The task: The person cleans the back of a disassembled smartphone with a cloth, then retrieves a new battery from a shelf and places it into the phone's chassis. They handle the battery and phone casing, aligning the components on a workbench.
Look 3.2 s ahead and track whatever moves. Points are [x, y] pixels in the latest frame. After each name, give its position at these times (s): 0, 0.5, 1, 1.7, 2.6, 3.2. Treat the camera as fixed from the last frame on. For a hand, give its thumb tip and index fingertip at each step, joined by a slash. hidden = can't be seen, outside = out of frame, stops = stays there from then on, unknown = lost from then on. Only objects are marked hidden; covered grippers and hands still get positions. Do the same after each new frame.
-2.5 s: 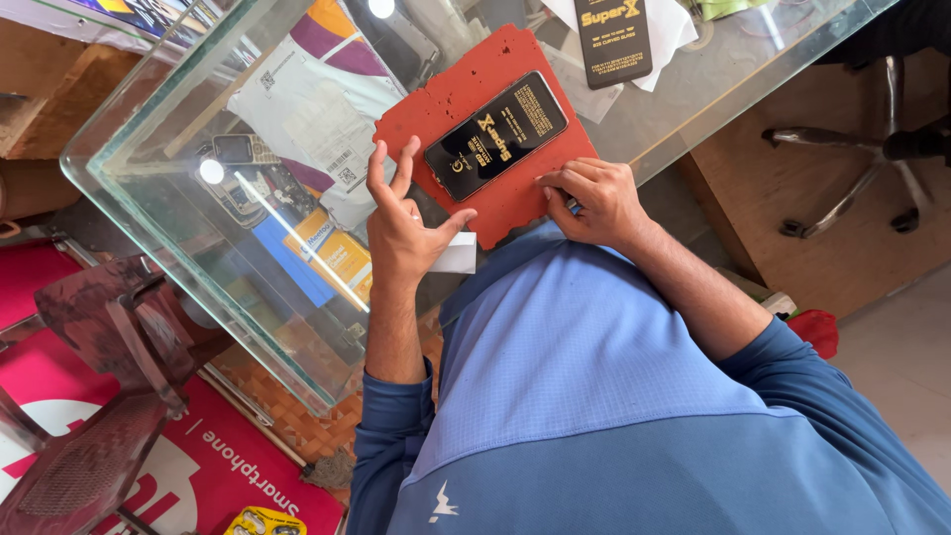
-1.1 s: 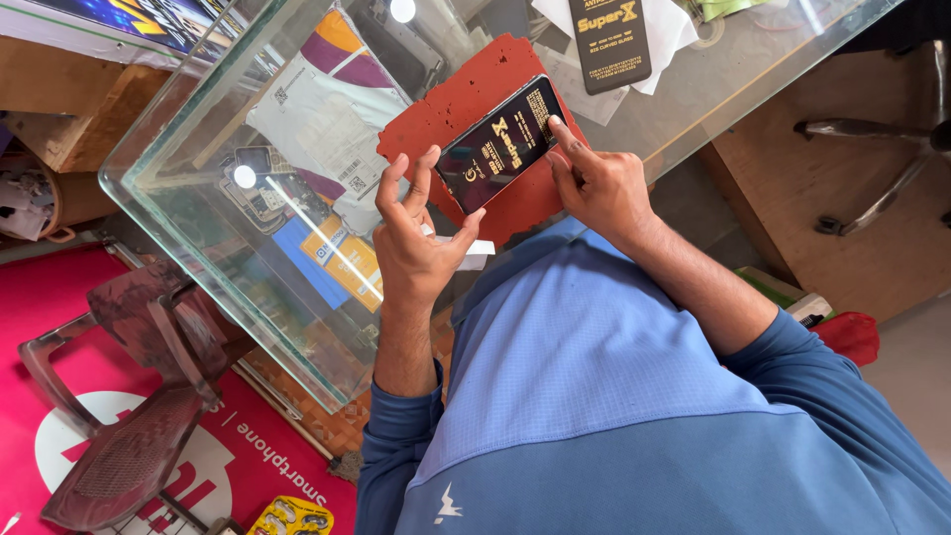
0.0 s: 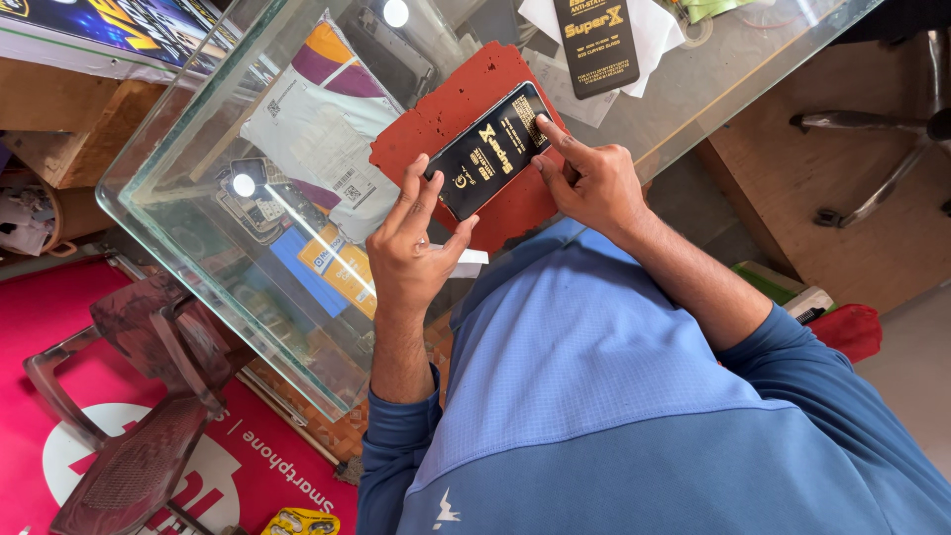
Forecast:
black Super X screen protector: [596, 33] [596, 33] [591, 16] [627, 91] [857, 460] outside
white paper sleeve: [652, 36] [652, 36] [553, 11] [584, 145] [703, 432] outside
small folded white paper: [468, 265] [458, 260] [443, 262] [501, 305] [654, 462] outside
left hand: [473, 219]/[439, 174] [463, 215]/[429, 168] [439, 214]/[391, 169] [500, 238]/[494, 196] [717, 421]/[723, 398] outside
right hand: [541, 165]/[540, 116] [597, 117]/[601, 93] [577, 67]/outside [640, 133]/[636, 130] [791, 449]/[927, 478] outside

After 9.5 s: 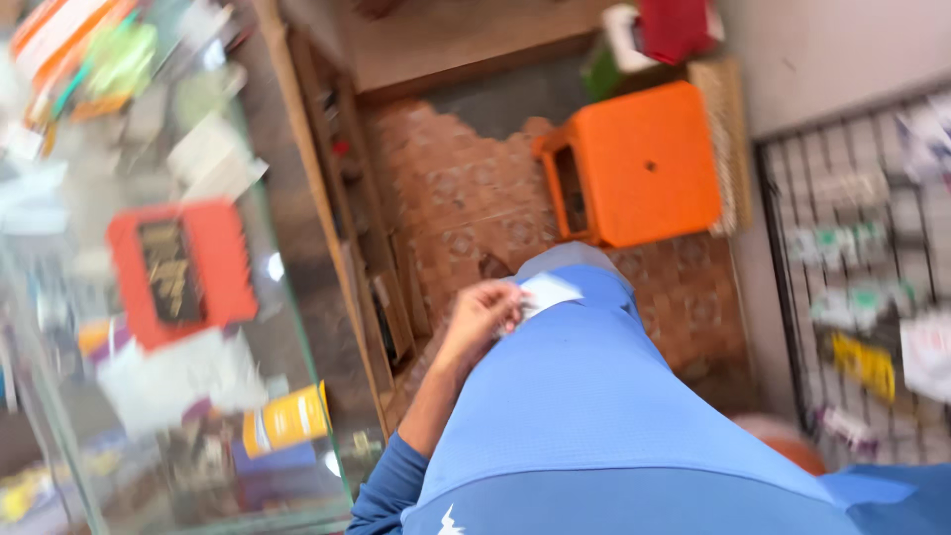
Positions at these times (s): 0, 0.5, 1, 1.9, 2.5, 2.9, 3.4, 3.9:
black Super X screen protector: [171, 272] [171, 272] [171, 272] [171, 272] [154, 279] [147, 278] [62, 217] [22, 224]
white paper sleeve: [548, 293] [352, 293] hidden hidden hidden hidden hidden hidden
left hand: [513, 288]/[516, 288] [342, 319]/[348, 313] [298, 300]/[285, 334] [183, 320]/[85, 381] [196, 313]/[107, 363] [201, 305]/[99, 359] [192, 291]/[101, 349] [180, 299]/[98, 358]

